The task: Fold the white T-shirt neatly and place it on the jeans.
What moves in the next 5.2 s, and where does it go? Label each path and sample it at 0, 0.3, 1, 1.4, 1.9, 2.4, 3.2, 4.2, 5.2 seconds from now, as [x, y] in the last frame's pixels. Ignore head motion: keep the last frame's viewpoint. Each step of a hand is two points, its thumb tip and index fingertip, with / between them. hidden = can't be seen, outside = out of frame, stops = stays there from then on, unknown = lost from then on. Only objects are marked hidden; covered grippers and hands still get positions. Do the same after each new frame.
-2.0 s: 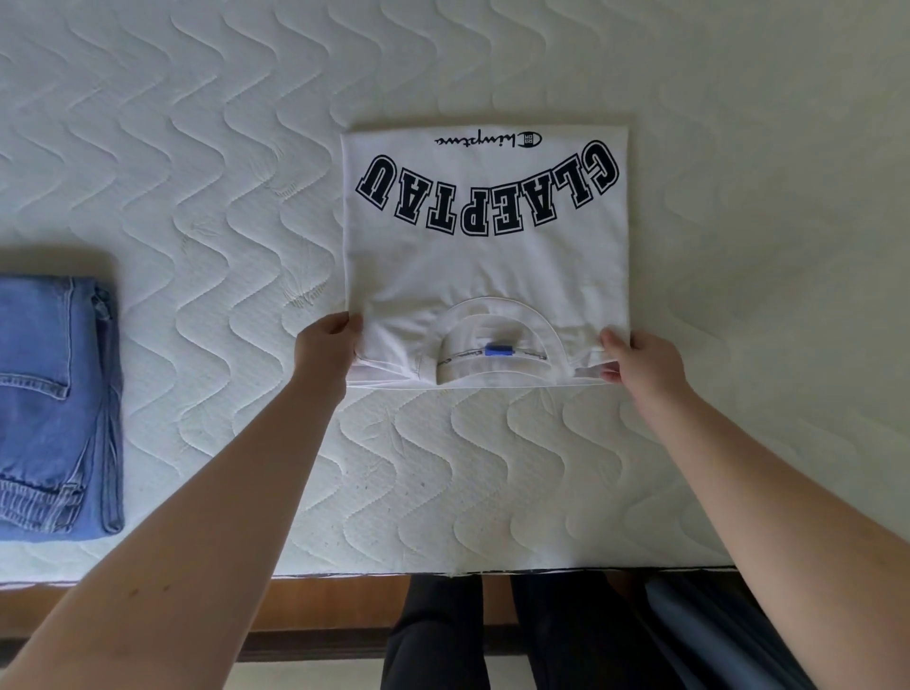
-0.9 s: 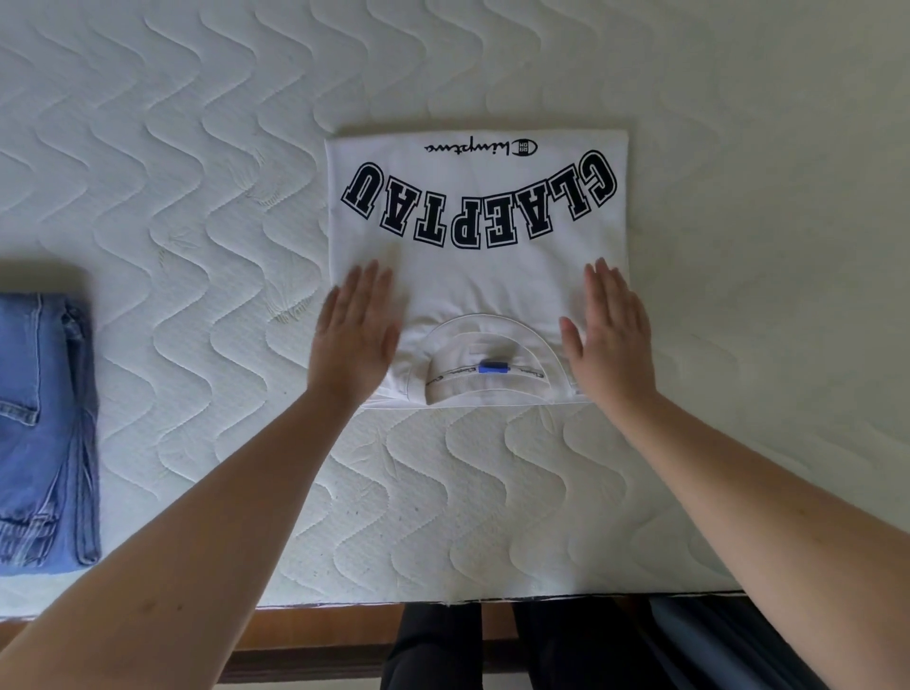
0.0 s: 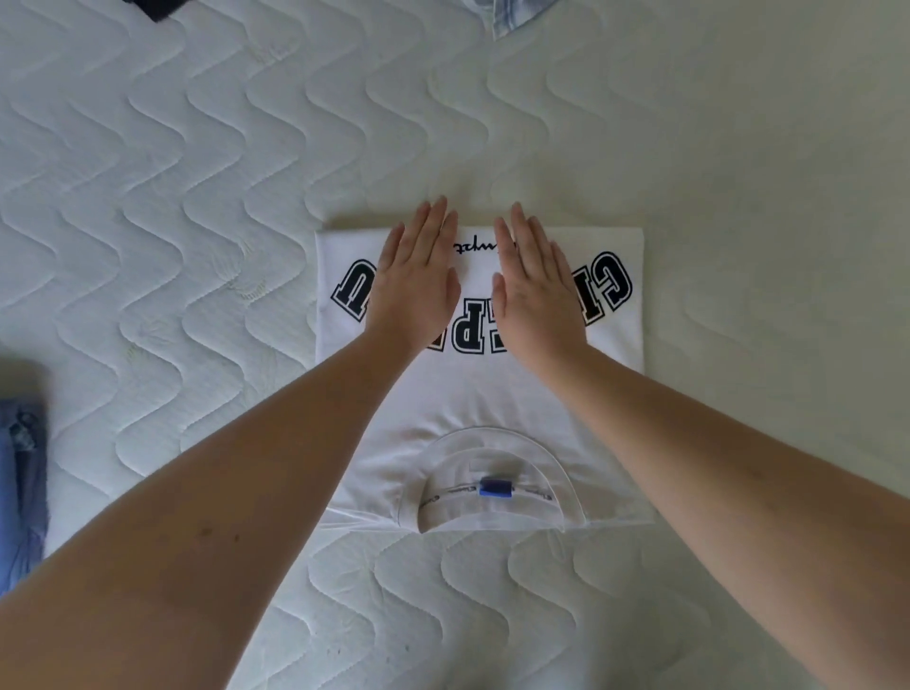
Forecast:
white T-shirt with black lettering: [479, 374] [479, 374] [479, 374] [479, 374] [482, 376] [469, 428] [406, 471] [397, 485] [363, 584]
left hand: [446, 271]/[443, 217] [462, 277]/[452, 227] [443, 275]/[444, 230] [361, 324]/[330, 277] [347, 471]/[331, 479] [281, 457]/[270, 461] [278, 603]/[287, 579] [470, 671]/[460, 641] outside/[361, 675]
right hand: [503, 274]/[507, 222] [485, 270]/[495, 226] [556, 271]/[589, 221] [593, 343]/[641, 298] [619, 451]/[634, 464] [554, 575]/[556, 578] [421, 557]/[423, 557] [271, 444]/[239, 400] [293, 500]/[300, 460]

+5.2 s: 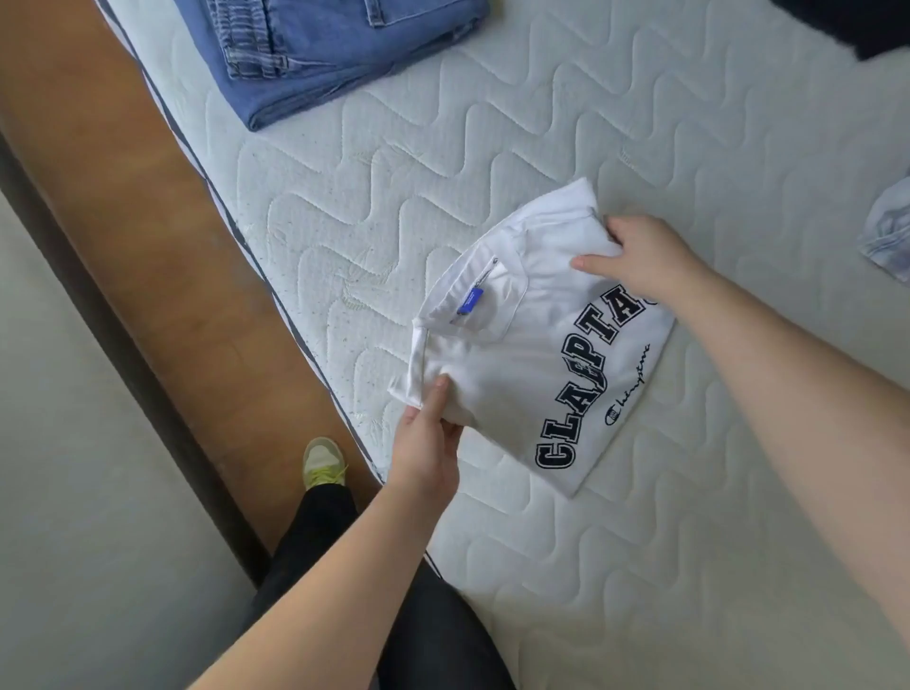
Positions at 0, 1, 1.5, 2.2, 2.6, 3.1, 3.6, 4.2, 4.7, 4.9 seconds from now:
right hand: [573, 263]/[592, 254] [596, 661]/[605, 633] [523, 571]/[521, 481] unknown

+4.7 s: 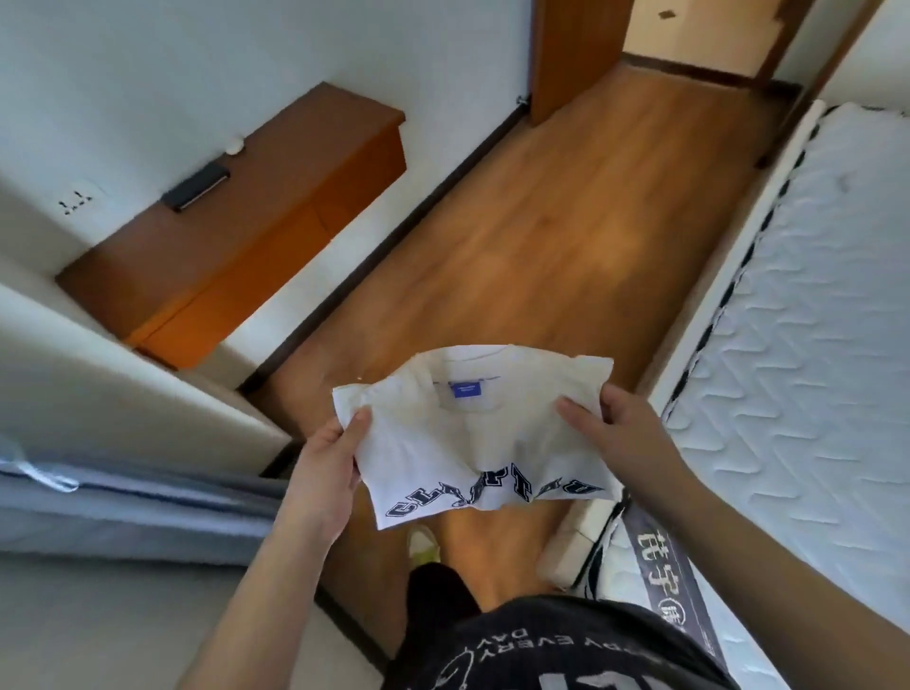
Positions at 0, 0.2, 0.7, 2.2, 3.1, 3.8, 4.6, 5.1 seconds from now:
white T-shirt with black lettering: [481, 437] [479, 374] [529, 349] [718, 467] [710, 536] [746, 569] [775, 593] [781, 593]
left hand: [372, 411]/[388, 414] [393, 340]/[407, 341] [488, 277]/[497, 285] [793, 383]/[786, 391] [790, 470]/[787, 474] [877, 537]/[883, 543] [808, 525]/[806, 517] [735, 469]/[727, 461]
right hand: [559, 399]/[560, 402] [557, 360]/[561, 373] [599, 355]/[598, 372] [705, 551]/[705, 553] [708, 636]/[701, 633] outside [766, 679]/[737, 689] [674, 620]/[656, 623]

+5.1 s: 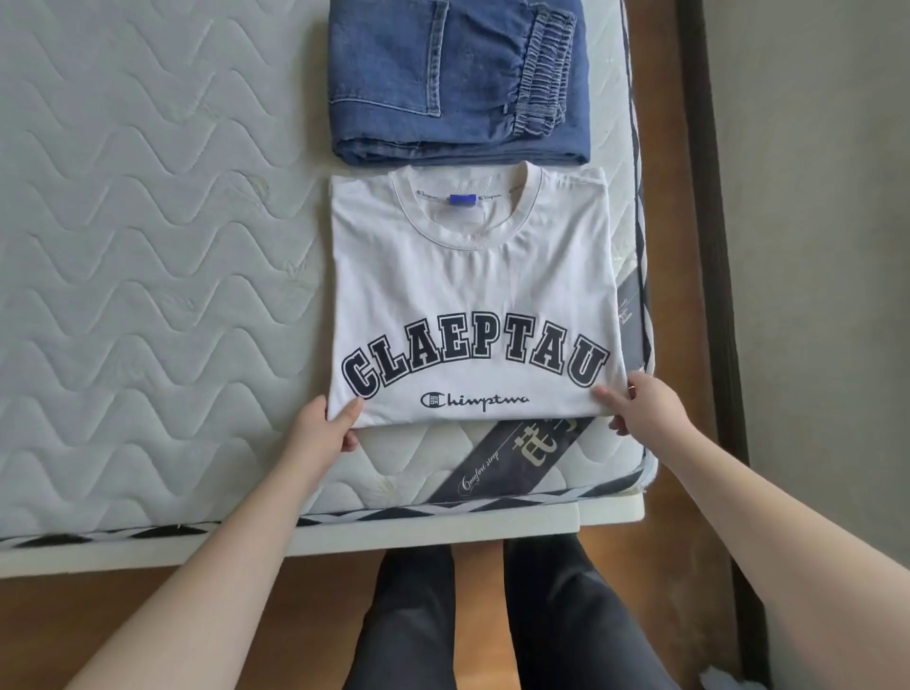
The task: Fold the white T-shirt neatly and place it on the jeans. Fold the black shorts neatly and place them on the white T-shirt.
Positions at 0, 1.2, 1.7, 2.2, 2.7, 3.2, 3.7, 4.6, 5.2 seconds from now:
left hand: [357, 400]/[351, 413] [410, 410]/[382, 371] [407, 288]/[391, 244] [417, 238]/[390, 197] [421, 242]/[391, 194] [421, 238]/[392, 192] [439, 527]/[430, 471] outside unknown
right hand: [593, 385]/[609, 399] [555, 401]/[582, 363] [514, 297]/[531, 253] [518, 226]/[547, 186] [520, 228]/[544, 188] [521, 231]/[547, 188] [554, 473]/[559, 432] outside outside

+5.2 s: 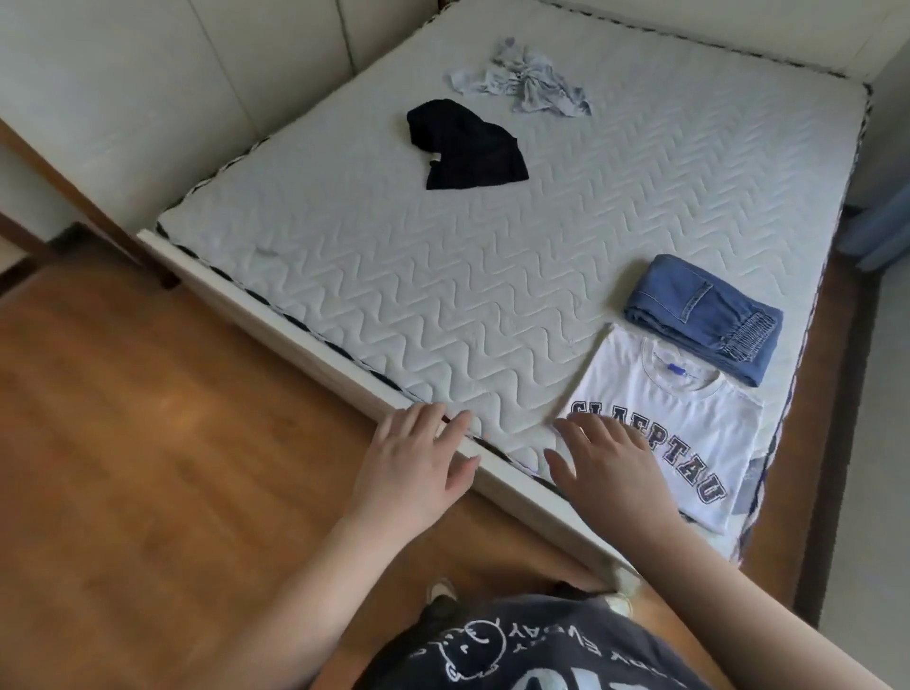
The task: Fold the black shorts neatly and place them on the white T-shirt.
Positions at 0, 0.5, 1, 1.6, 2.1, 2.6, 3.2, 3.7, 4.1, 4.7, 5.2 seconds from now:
left hand: [468, 454]/[459, 417] [319, 411]/[309, 385] [215, 385]/[202, 372] outside outside outside outside outside outside [107, 16]/[141, 24] [133, 21]/[154, 20]
right hand: [556, 460]/[566, 438] [419, 417]/[422, 390] [306, 354]/[300, 329] [37, 359]/[53, 346] outside outside outside outside [16, 85]/[30, 73] [115, 39]/[140, 34] [119, 30]/[145, 35]

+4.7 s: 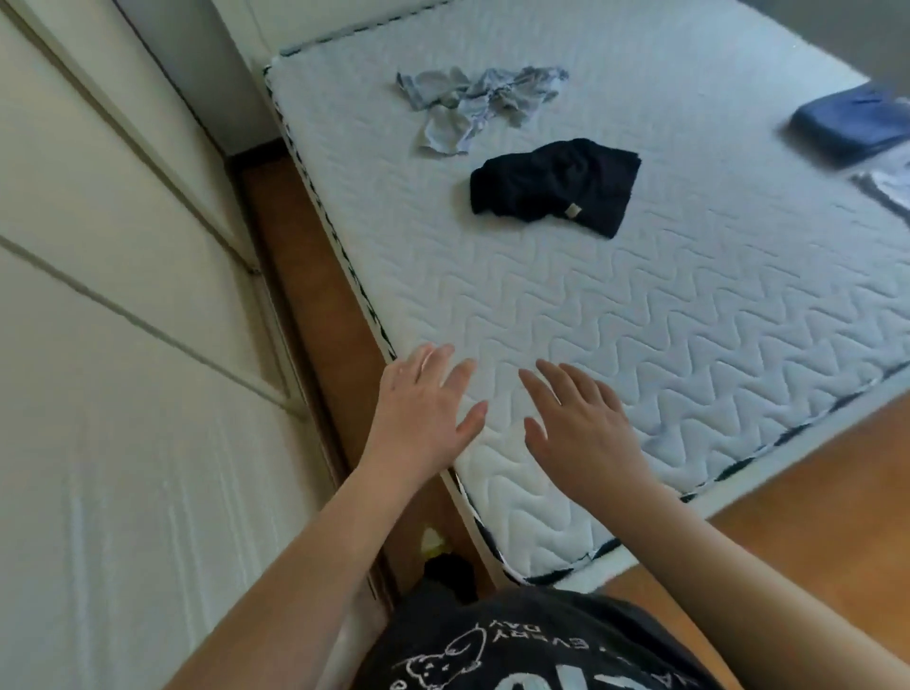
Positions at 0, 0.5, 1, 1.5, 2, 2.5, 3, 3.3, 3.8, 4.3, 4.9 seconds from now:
black shorts: [562, 184] [562, 184] [562, 184] [562, 184] [562, 184] [562, 184] [562, 184] [562, 184] [562, 184] [557, 186] [492, 173]
left hand: [482, 397]/[467, 362] [531, 355]/[539, 321] [515, 317]/[529, 280] [454, 214]/[477, 190] [424, 180]/[441, 152] [401, 144]/[421, 121] [434, 153]/[453, 131] [456, 172]/[473, 154] [475, 195]/[495, 171] [484, 188]/[488, 193] [468, 128]/[474, 125]
right hand: [525, 412]/[525, 365] [584, 379]/[600, 344] [570, 365]/[590, 332] [496, 240]/[525, 211] [472, 209]/[495, 175] [427, 166]/[447, 139] [446, 170]/[465, 145] [462, 190]/[474, 166] [485, 211]/[495, 187] [496, 200]/[507, 194] [498, 138]/[501, 132]

